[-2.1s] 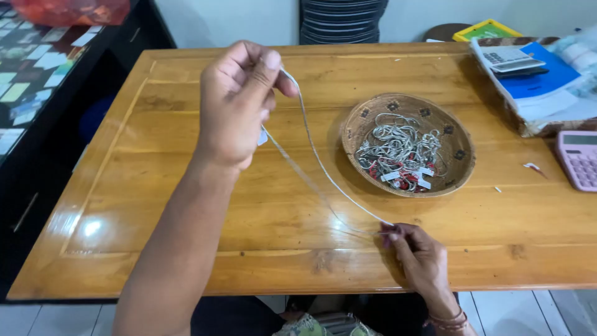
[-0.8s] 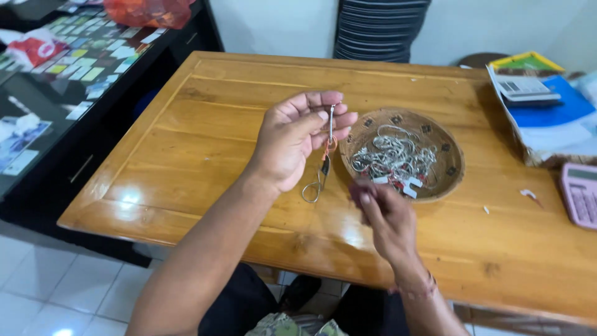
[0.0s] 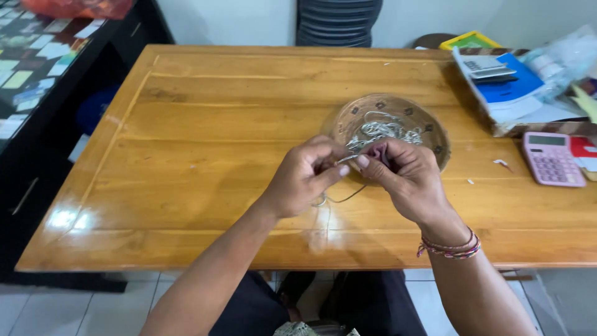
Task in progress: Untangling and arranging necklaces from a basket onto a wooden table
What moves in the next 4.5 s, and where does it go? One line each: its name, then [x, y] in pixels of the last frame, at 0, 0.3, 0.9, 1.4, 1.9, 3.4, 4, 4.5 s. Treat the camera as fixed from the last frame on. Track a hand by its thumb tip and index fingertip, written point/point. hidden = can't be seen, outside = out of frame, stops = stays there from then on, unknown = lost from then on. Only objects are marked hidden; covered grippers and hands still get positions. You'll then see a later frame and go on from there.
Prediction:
silver chain necklace with tag: [340, 182] [344, 191] [363, 216] [336, 190] [346, 204] [361, 198] [358, 196] [347, 212]
small purple polishing cloth: [378, 154] [400, 156] [387, 176] [405, 206] [402, 186] [303, 222] [332, 209] [352, 205]
left hand: [347, 170]/[351, 154] [338, 170]/[338, 186] [395, 160]/[382, 169] [275, 173]/[276, 185] [300, 219]/[291, 229] [300, 229]/[298, 230] [299, 228]/[298, 230] [296, 230]/[295, 234]
right hand: [357, 160]/[362, 162] [385, 158]/[388, 163] [378, 177]/[369, 190] [403, 212]/[409, 219] [402, 187]/[408, 190] [308, 220]/[309, 225] [340, 213]/[327, 212] [356, 206]/[355, 206]

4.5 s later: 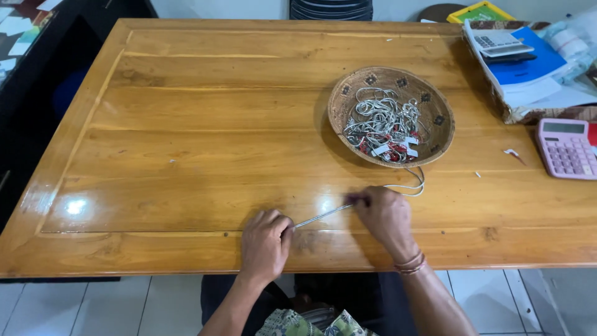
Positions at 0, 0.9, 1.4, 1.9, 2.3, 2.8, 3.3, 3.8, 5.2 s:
silver chain necklace with tag: [347, 206] [338, 210] [322, 214] [331, 211] [333, 208] [334, 203] [337, 207] [333, 205] [361, 204]
small purple polishing cloth: [354, 199] [342, 198] [325, 207] [351, 208] [353, 206] [385, 192] [421, 191] [417, 188] [273, 216]
left hand: [291, 227]/[290, 231] [274, 224]/[272, 227] [267, 221]/[263, 222] [250, 215]/[247, 215] [246, 216]/[245, 217] [247, 215]/[246, 217] [250, 216]/[248, 219] [246, 217]/[244, 214] [270, 228]/[267, 227]
right hand: [357, 200]/[356, 199] [342, 198]/[338, 194] [335, 211]/[322, 207] [360, 211]/[350, 207] [363, 209]/[347, 208] [395, 198]/[380, 191] [431, 196]/[427, 194] [427, 192]/[415, 188] [280, 215]/[280, 214]

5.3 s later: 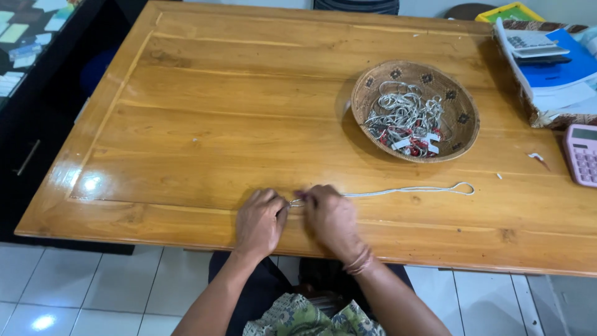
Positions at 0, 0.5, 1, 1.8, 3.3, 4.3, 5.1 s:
silver chain necklace with tag: [381, 193] [381, 193] [360, 198] [369, 198] [380, 194] stops
small purple polishing cloth: [301, 195] [311, 199] [359, 191] [377, 192] [295, 199] [310, 197] [326, 192]
right hand: [306, 198]/[305, 198] [315, 202]/[312, 204] [369, 195]/[369, 192] [384, 196]/[383, 195] [296, 207]/[295, 204] [310, 205]/[304, 203] [330, 199]/[329, 197]

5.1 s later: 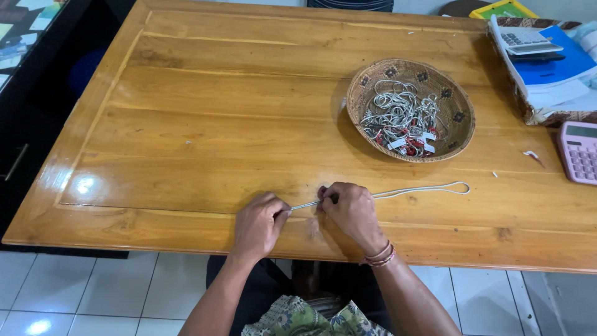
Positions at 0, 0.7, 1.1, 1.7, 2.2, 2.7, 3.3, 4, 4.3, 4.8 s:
silver chain necklace with tag: [378, 195] [378, 195] [387, 196] [349, 205] [370, 202] [368, 202] [366, 201] [369, 201] [365, 198] [371, 198]
small purple polishing cloth: [323, 194] [305, 199] [337, 197] [353, 198] [379, 196] [415, 195] [451, 191] [423, 189] [445, 185] [459, 183]
right hand: [327, 201]/[327, 199] [307, 207]/[305, 204] [339, 202]/[334, 200] [353, 206]/[351, 201] [379, 202]/[377, 197] [418, 200]/[414, 197] [454, 194]/[452, 192] [426, 193]/[422, 196] [452, 187]/[450, 182] [463, 185]/[459, 180]

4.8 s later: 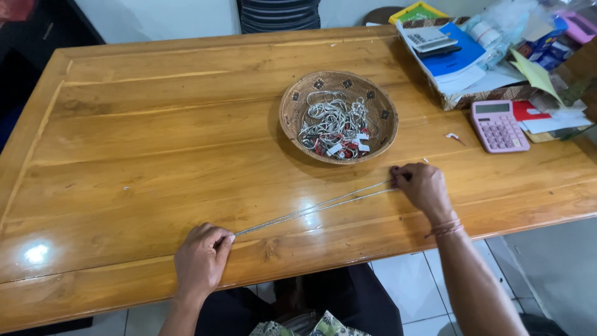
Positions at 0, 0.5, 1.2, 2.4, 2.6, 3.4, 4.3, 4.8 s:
small purple polishing cloth: [396, 175] [333, 194] [416, 190] [379, 197] [375, 199] [372, 208] [370, 210] [380, 197]
left hand: [231, 236]/[231, 239] [232, 236]/[231, 239] [237, 224]/[244, 205] [373, 238]/[365, 213] [373, 241]/[361, 218] [369, 246]/[360, 219] [368, 250]/[357, 224] [366, 255]/[355, 226]
right hand: [399, 177]/[395, 173] [334, 197]/[334, 201] [421, 190]/[415, 186] [382, 202]/[380, 200] [380, 203]/[377, 199] [373, 211]/[372, 209] [373, 215]/[371, 211] [381, 199]/[381, 200]

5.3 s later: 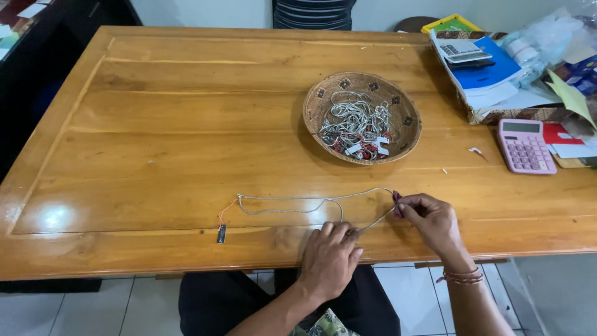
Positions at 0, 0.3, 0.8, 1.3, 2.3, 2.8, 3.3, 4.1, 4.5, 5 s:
silver chain necklace with tag: [319, 203] [323, 202] [319, 203] [279, 143] [200, 105] [193, 157] [197, 148] stops
left hand: [363, 250]/[359, 232] [311, 220]/[316, 217] [238, 198]/[236, 197] [250, 53]/[247, 53] [162, 98]/[162, 99] [175, 197]/[175, 200] [173, 191]/[157, 175] [353, 155]/[337, 165] [343, 135]/[348, 145] [359, 138]/[361, 144]

